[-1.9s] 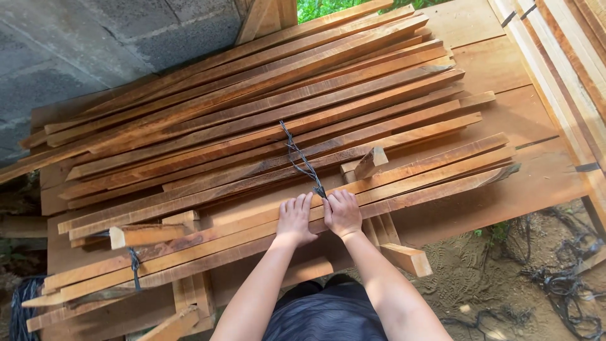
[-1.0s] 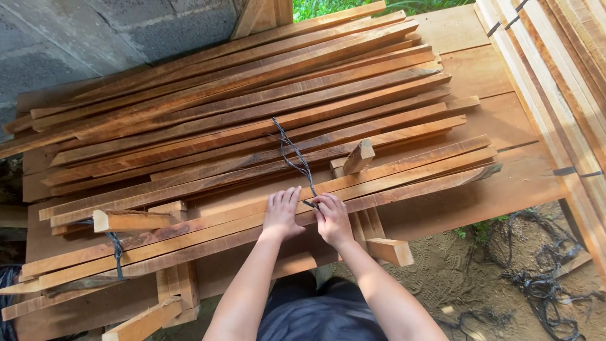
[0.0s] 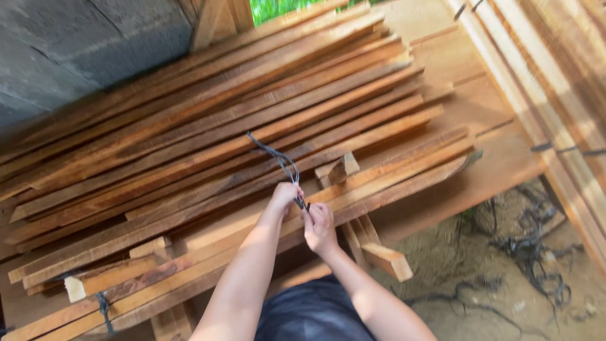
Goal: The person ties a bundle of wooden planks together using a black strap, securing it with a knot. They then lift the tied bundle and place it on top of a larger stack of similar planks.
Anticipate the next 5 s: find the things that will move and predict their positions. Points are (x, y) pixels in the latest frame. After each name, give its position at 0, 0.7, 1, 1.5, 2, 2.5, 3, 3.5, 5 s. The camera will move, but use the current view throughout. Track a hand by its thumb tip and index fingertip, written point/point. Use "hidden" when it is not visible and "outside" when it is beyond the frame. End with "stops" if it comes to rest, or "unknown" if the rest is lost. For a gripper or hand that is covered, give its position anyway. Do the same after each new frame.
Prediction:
black tying strap: (296, 187) (298, 195) (299, 200) (294, 202) (292, 186) (297, 184) (303, 192) (300, 194) (307, 195)
left hand: (297, 186)/(304, 194) (293, 183)/(299, 191) (295, 182)/(301, 190) (290, 185)/(297, 192) (282, 176)/(290, 183) (297, 181)/(304, 179) (289, 201)/(292, 197) (293, 196)/(294, 193) (302, 193)/(301, 194)
right hand: (301, 212)/(302, 222) (302, 216)/(305, 226) (312, 196)/(304, 205) (300, 217)/(301, 226) (296, 184)/(299, 182) (295, 193)/(296, 197) (299, 192)/(298, 196) (295, 195)/(300, 192) (291, 201)/(300, 207)

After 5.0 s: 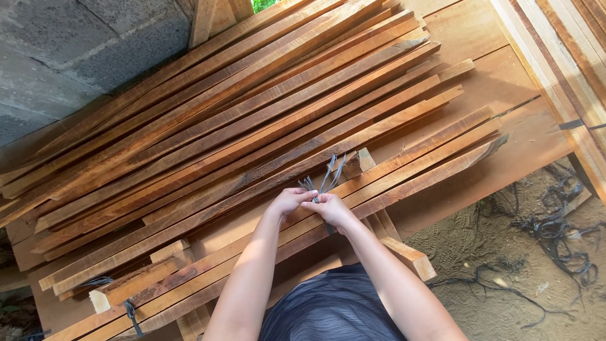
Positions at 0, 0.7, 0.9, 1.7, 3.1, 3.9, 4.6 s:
bundle of wooden planks: (289, 227) (289, 227) (289, 227) (289, 227) (276, 256) (280, 281) (260, 280)
black tying strap: (319, 195) (316, 197) (314, 198) (316, 202) (319, 210) stops
left hand: (315, 194)/(313, 195) (312, 181)/(309, 184) (309, 178)/(307, 181) (307, 184)/(304, 185) (276, 267)/(253, 232) (285, 285)/(261, 261) (252, 282)/(229, 250)
right hand: (305, 205)/(313, 210) (323, 209)/(328, 215) (319, 219)/(326, 225) (309, 192)/(311, 193) (309, 244)/(320, 210) (335, 265)/(332, 230) (290, 270)/(283, 231)

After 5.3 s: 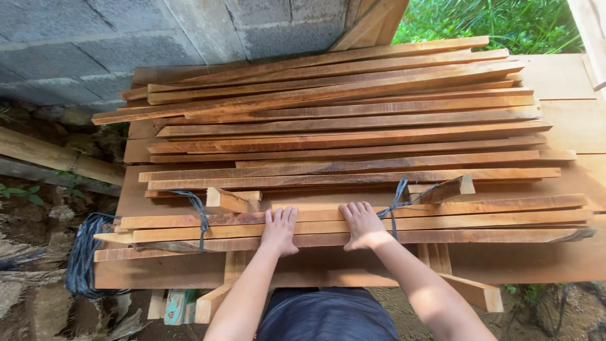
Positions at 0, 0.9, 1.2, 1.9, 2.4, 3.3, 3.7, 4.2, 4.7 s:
bundle of wooden planks: (327, 227) (338, 229) (342, 239) (342, 257) (343, 262) (382, 271) (377, 270) (384, 267) (328, 271)
black tying strap: (392, 210) (409, 199) (417, 220) (433, 255) (428, 265) (414, 275) (415, 274) (415, 270) (402, 277)
left hand: (293, 249)/(294, 208) (324, 243)/(307, 210) (322, 256)/(310, 225) (308, 273)/(310, 245) (305, 276)/(307, 247) (452, 248)/(428, 254) (463, 261)/(433, 250) (391, 274)/(389, 247) (297, 291)/(306, 251)
right hand: (349, 247)/(342, 204) (353, 227)/(367, 211) (359, 245)/(371, 219) (381, 271)/(376, 236) (375, 276)/(377, 252) (442, 247)/(415, 256) (443, 253)/(413, 254) (411, 288)/(410, 293) (331, 290)/(334, 260)

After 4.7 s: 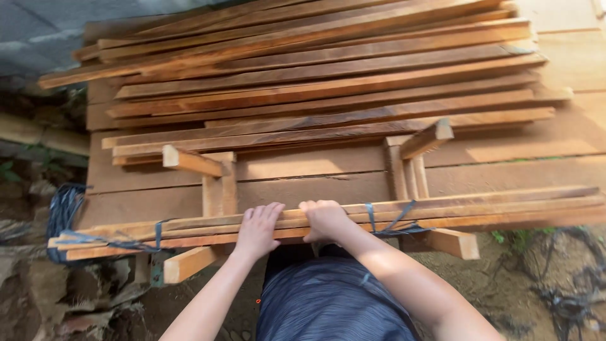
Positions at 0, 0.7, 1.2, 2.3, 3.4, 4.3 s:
bundle of wooden planks: (303, 224) (248, 226) (238, 216) (233, 220) (287, 221) (284, 218)
black tying strap: (377, 223) (344, 221) hidden hidden hidden (358, 209)
left hand: (274, 245)/(281, 205) (232, 229)/(224, 209) (102, 240)/(141, 231) (119, 225)/(151, 230) (250, 215)/(272, 224) (302, 248)/(300, 254)
right hand: (307, 242)/(309, 213) (235, 220)/(238, 212) (139, 229)/(164, 213) (134, 224)/(151, 218) (274, 201)/(295, 205) (294, 201)/(299, 192)

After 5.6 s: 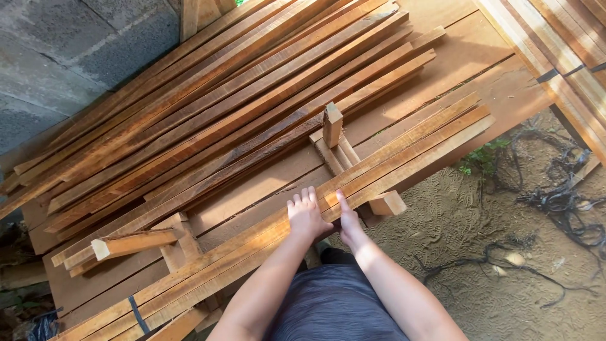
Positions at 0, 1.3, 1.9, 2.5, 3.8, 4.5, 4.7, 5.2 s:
bundle of wooden planks: (279, 235) (256, 252) (223, 263) (196, 275) (195, 270) (241, 256) (252, 256) (260, 251)
black tying strap: hidden (311, 214) (276, 219) hidden (246, 225) (302, 230) (307, 234) (316, 245)
left hand: (333, 228)/(309, 188) (250, 279)/(233, 240) outside (114, 328)/(135, 324) (121, 330)/(149, 331) (249, 259)/(239, 239) (252, 263)/(238, 246) (258, 264)/(232, 240)
right hand: (340, 193)/(343, 206) (285, 262)/(261, 222) (154, 300)/(147, 285) (112, 324)/(143, 300) (129, 308)/(122, 296) (269, 249)/(284, 223) (262, 251)/(283, 223) (266, 256)/(280, 217)

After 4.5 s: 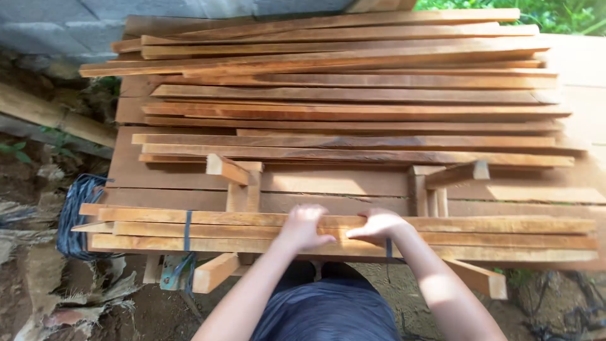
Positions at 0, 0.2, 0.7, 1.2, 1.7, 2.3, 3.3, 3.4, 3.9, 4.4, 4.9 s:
bundle of wooden planks: (317, 235) (327, 241) (339, 241) (347, 255) (341, 254) (364, 250) (377, 256) (377, 254) (341, 257) (330, 253) (302, 245)
black tying strap: (388, 246) (388, 252) (393, 267) hidden hidden (404, 252) hidden hidden (399, 240) (393, 265) (388, 239)
left hand: (332, 244)/(325, 219) (329, 247)/(311, 223) (331, 251)/(314, 216) (317, 269)/(315, 237) (315, 264)/(320, 236) (387, 237)/(368, 228) (446, 257)/(426, 239) (434, 265)/(420, 238) (303, 264)/(321, 233) (307, 267)/(321, 235) (233, 243)/(215, 228)
right hand: (348, 244)/(361, 228) (346, 244)/(363, 228) (352, 250)/(370, 223) (369, 274)/(375, 239) (373, 269)/(380, 245) (415, 267)/(417, 285) (452, 243)/(427, 258) (436, 256)/(419, 268) (352, 277)/(362, 249) (341, 266)/(356, 253) (258, 234)/(258, 226)

